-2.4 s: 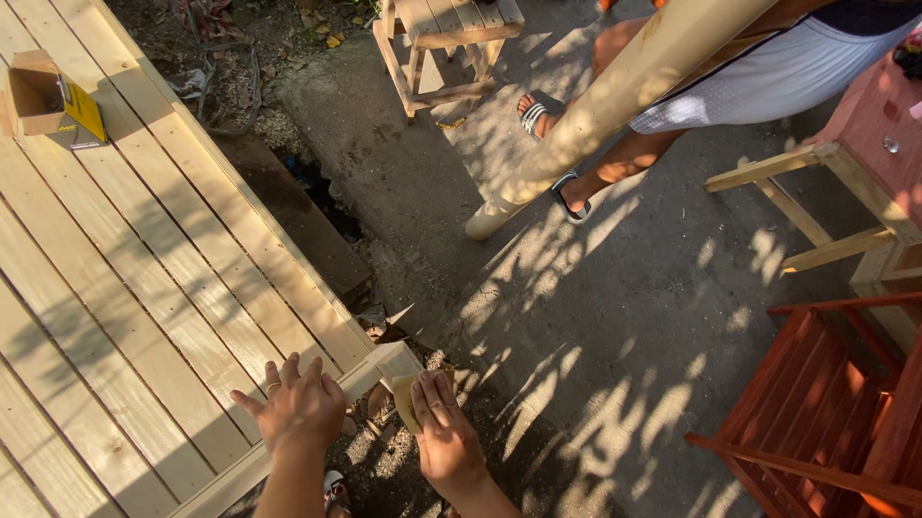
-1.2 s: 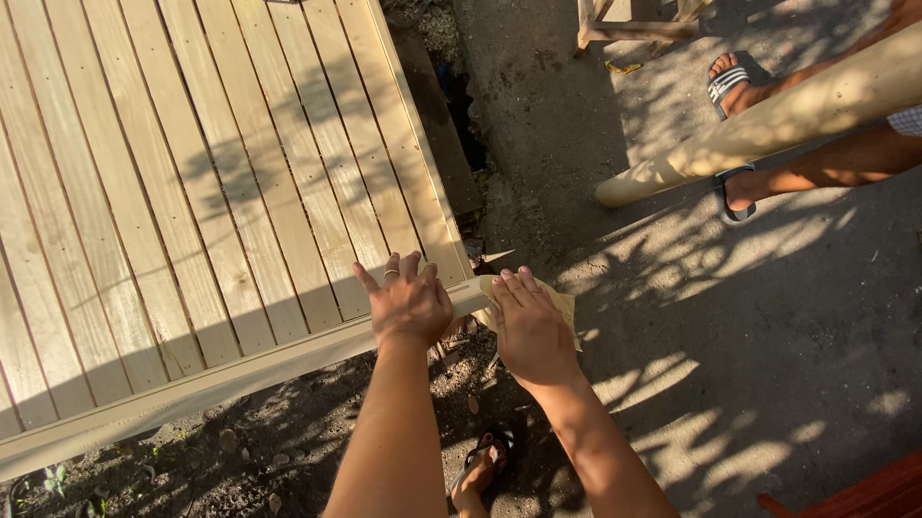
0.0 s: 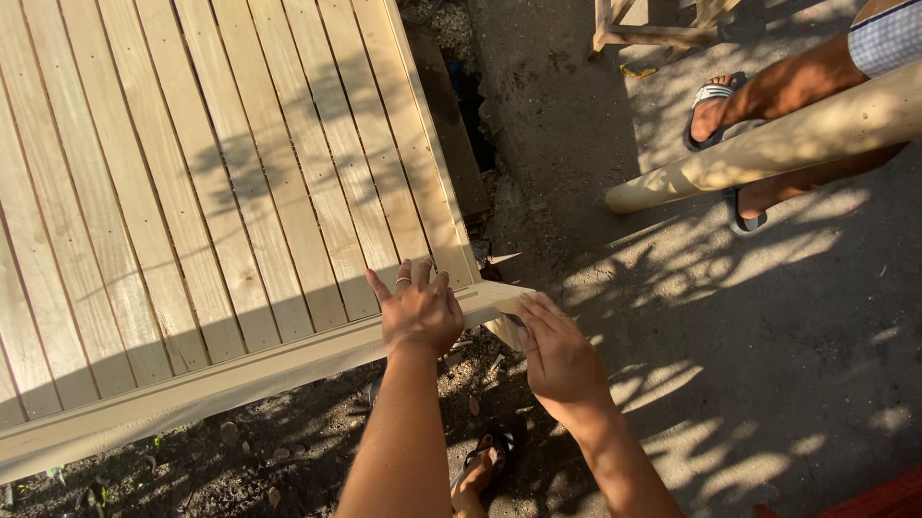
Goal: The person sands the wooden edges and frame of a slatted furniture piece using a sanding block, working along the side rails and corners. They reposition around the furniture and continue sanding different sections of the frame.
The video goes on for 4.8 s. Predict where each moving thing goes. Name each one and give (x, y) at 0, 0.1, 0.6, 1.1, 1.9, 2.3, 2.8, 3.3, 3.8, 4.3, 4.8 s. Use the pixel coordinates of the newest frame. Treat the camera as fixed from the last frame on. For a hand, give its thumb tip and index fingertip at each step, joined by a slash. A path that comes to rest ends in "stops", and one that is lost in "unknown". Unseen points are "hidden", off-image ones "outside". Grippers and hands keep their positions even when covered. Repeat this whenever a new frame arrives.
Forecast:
folded sheet of sandpaper: (516, 311) (570, 321) (517, 303) (538, 328) (529, 337) (540, 366) (517, 278) (542, 286) (546, 298) (534, 322) (542, 339)
right hand: (528, 324)/(526, 303) (574, 343)/(573, 322) (512, 322)/(516, 294) (510, 343)/(502, 311) (516, 350)/(511, 318) (544, 387)/(539, 355) (509, 303)/(517, 271) (489, 284)/(498, 258) (489, 280)/(505, 252) (479, 279)/(513, 247) (483, 292)/(519, 258)

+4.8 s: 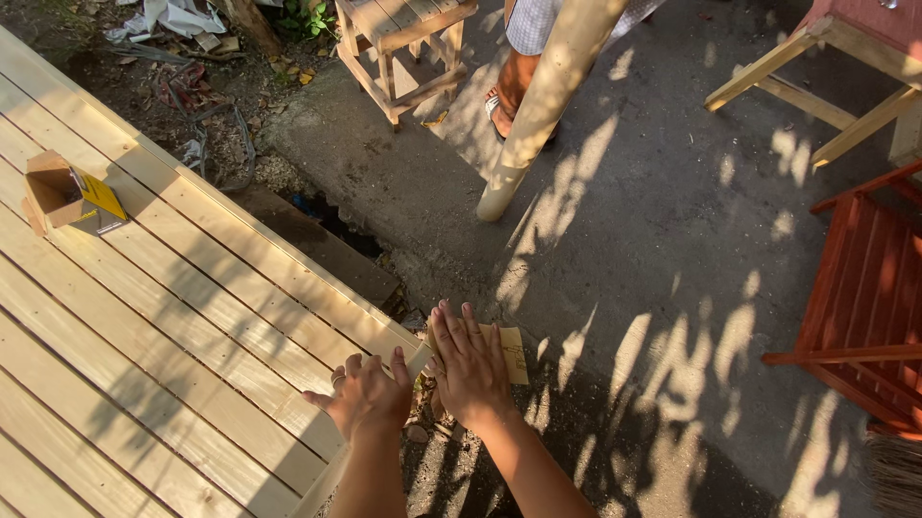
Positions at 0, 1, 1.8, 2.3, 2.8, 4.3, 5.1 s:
folded sheet of sandpaper: (497, 354) (499, 356) (485, 346) (486, 345) (431, 312) (477, 318) (488, 358)
left hand: (394, 353)/(378, 363) (393, 352)/(373, 358) (391, 354)/(369, 354) (393, 356)/(371, 356) (392, 354)/(372, 358) (407, 360)/(391, 367) (413, 372)/(395, 376)
right hand: (426, 352)/(436, 305) (427, 345)/(442, 301) (417, 339)/(441, 292) (424, 338)/(447, 296) (430, 324)/(444, 300) (416, 335)/(422, 313) (475, 355)/(468, 323)

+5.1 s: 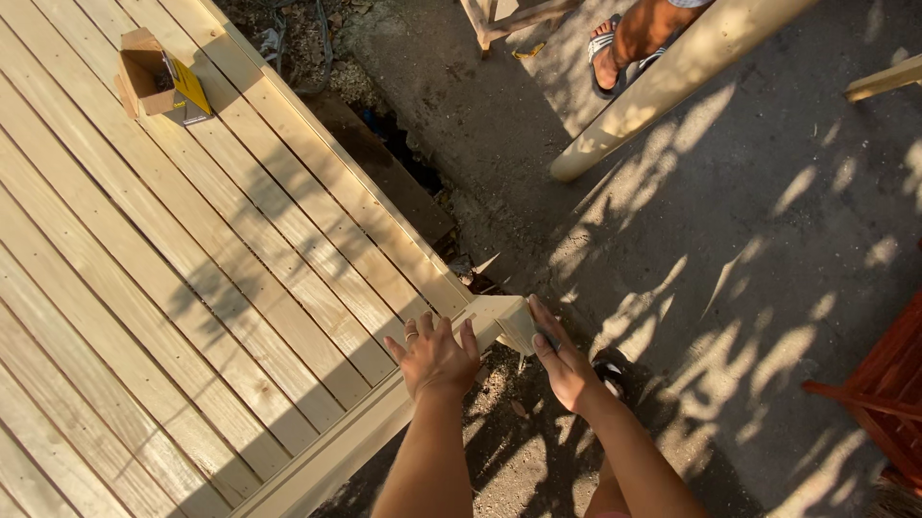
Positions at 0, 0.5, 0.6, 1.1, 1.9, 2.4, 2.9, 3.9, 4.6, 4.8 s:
folded sheet of sandpaper: (542, 328) (482, 272) (482, 267) (476, 239) (493, 217) (465, 262) (458, 270) (453, 243) (456, 270) (436, 247)
left hand: (466, 324)/(445, 321) (461, 320)/(442, 321) (459, 315)/(439, 317) (452, 295)/(425, 275) (488, 312)/(465, 297) (467, 313)/(443, 300) (450, 311)/(428, 295) (454, 299)/(437, 288) (455, 299)/(447, 288) (456, 297)/(447, 287)
right hand: (530, 323)/(527, 288) (485, 273)/(467, 271) (485, 269)/(473, 270) (476, 233)/(460, 242) (514, 234)/(472, 213) (470, 271)/(454, 276) (459, 275)/(444, 267) (458, 253)/(442, 255) (458, 267)/(435, 254) (445, 257)/(421, 259)

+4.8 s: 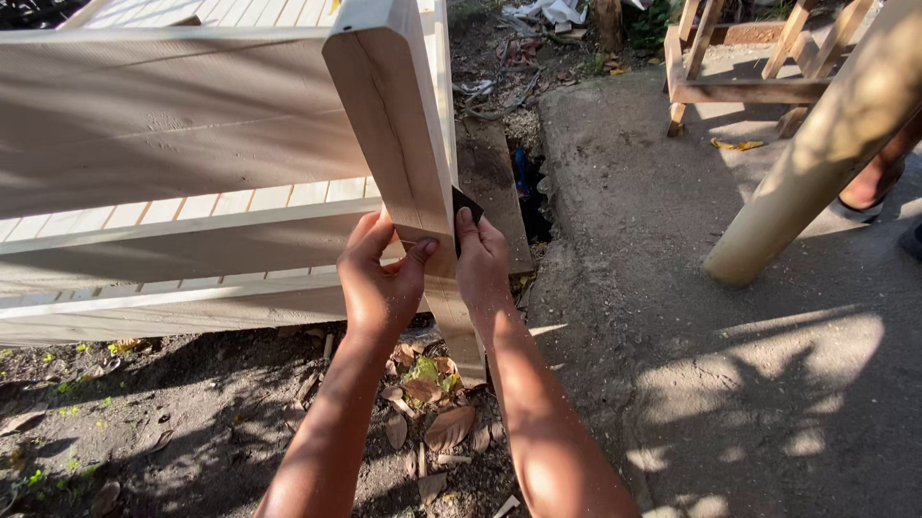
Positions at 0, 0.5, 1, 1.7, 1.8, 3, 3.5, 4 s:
folded sheet of sandpaper: (465, 210) (464, 236) (460, 211) (470, 271) (455, 217) (513, 113) (502, 103) (466, 39)
left hand: (427, 240)/(418, 204) (424, 240)/(417, 209) (423, 239)/(416, 208) (424, 236)/(415, 210) (423, 236)/(415, 209) (436, 77)/(415, 20) (438, 82)/(423, 38) (433, 83)/(419, 41)
right hand: (466, 223)/(442, 219) (465, 225)/(453, 198) (459, 220)/(440, 212) (465, 260)/(448, 246) (457, 233)/(442, 212) (510, 125)/(492, 155) (506, 103)/(483, 99) (476, 64)/(454, 65)

